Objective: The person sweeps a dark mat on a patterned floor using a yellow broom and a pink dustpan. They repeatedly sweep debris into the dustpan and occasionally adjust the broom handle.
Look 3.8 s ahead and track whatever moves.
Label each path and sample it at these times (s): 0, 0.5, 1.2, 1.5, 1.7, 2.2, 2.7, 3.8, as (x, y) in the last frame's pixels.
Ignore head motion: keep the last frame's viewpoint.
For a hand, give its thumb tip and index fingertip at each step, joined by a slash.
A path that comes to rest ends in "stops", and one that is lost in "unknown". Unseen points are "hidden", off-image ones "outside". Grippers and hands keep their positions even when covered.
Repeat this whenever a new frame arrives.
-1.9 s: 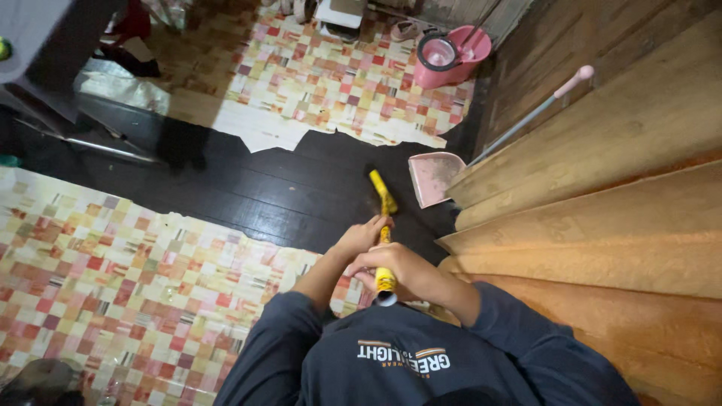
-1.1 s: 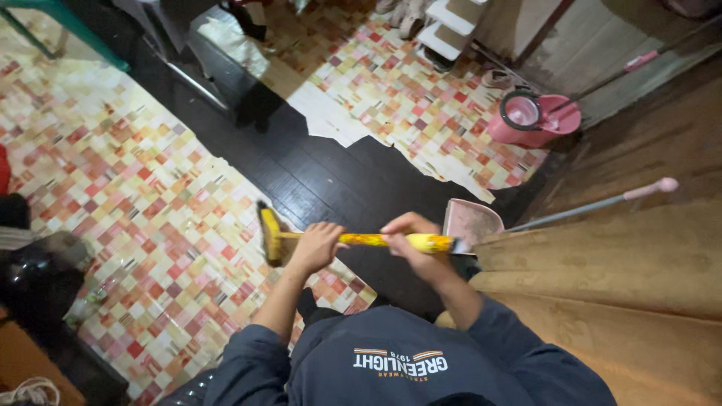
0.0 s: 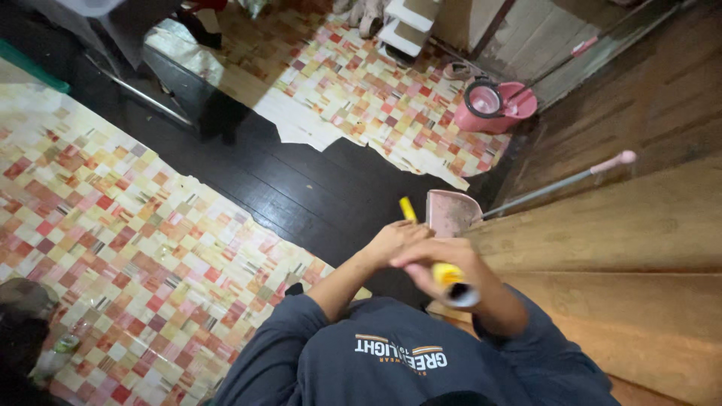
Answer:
yellow broom: (426, 242) (285, 233) (330, 238) (355, 245) (358, 242) (316, 249) (273, 224) (382, 231)
left hand: (423, 253)/(429, 236) (291, 243)/(285, 231) (339, 247)/(348, 235) (364, 261)/(375, 243) (370, 258)/(380, 239) (334, 264)/(341, 245) (275, 224)/(278, 209) (389, 245)/(391, 229)
right hand: (413, 270)/(402, 263) (321, 233)/(312, 229) (298, 270)/(287, 267) (296, 286)/(291, 275) (310, 265)/(306, 254) (304, 265)/(297, 262) (293, 235)/(288, 233) (373, 266)/(362, 258)

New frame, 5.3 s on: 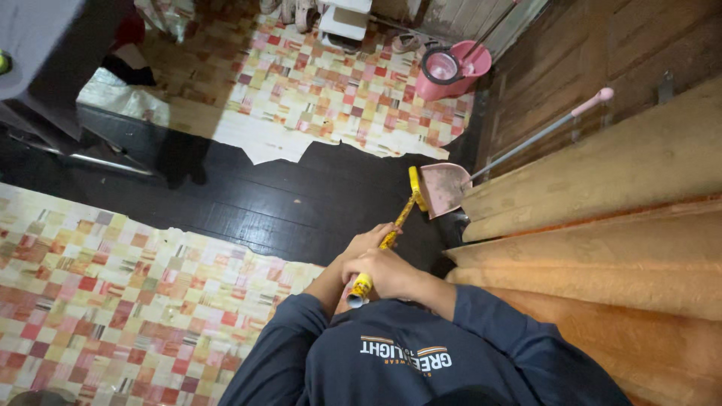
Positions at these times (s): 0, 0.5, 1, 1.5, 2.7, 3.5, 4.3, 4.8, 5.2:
yellow broom: (390, 237) (358, 248) (248, 258) (297, 263) (255, 266) (357, 244) (358, 213) (348, 200) (436, 193)
left hand: (391, 250)/(398, 232) (367, 257)/(360, 241) (257, 262)/(252, 246) (307, 268)/(316, 254) (261, 275)/(258, 259) (363, 257)/(370, 240) (355, 228)/(350, 214) (341, 209)/(341, 200) (426, 206)/(433, 192)
right hand: (357, 288)/(349, 281) (379, 256)/(368, 261) (266, 263)/(258, 268) (258, 316)/(253, 309) (288, 269)/(282, 270) (336, 278)/(327, 280) (405, 197)/(393, 196) (384, 188)/(378, 190) (448, 201)/(439, 199)

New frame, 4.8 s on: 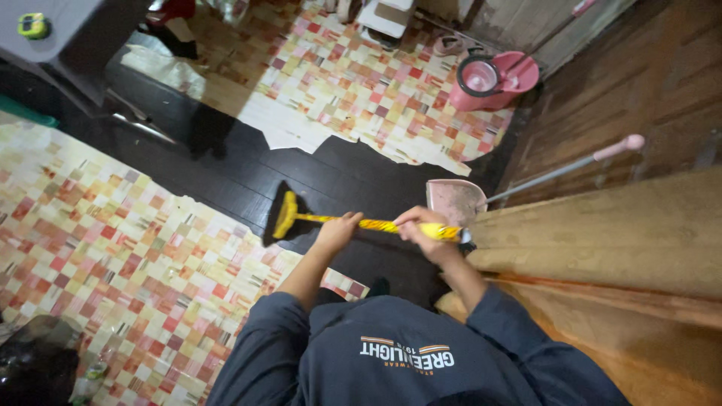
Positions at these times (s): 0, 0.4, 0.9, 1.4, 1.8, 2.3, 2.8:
yellow broom: (367, 223) (459, 240) (475, 281) (326, 262) (369, 259) (352, 303) (202, 351)
left hand: (358, 226)/(360, 217) (446, 243)/(456, 230) (459, 285)/(458, 263) (324, 264)/(320, 249) (372, 264)/(377, 246) (363, 308)/(374, 287) (231, 337)/(228, 320)
right hand: (405, 225)/(398, 226) (469, 265)/(460, 261) (520, 334)/(518, 321) (362, 269)/(355, 270) (379, 279)/(369, 280) (289, 363)/(281, 343) (212, 405)/(207, 398)

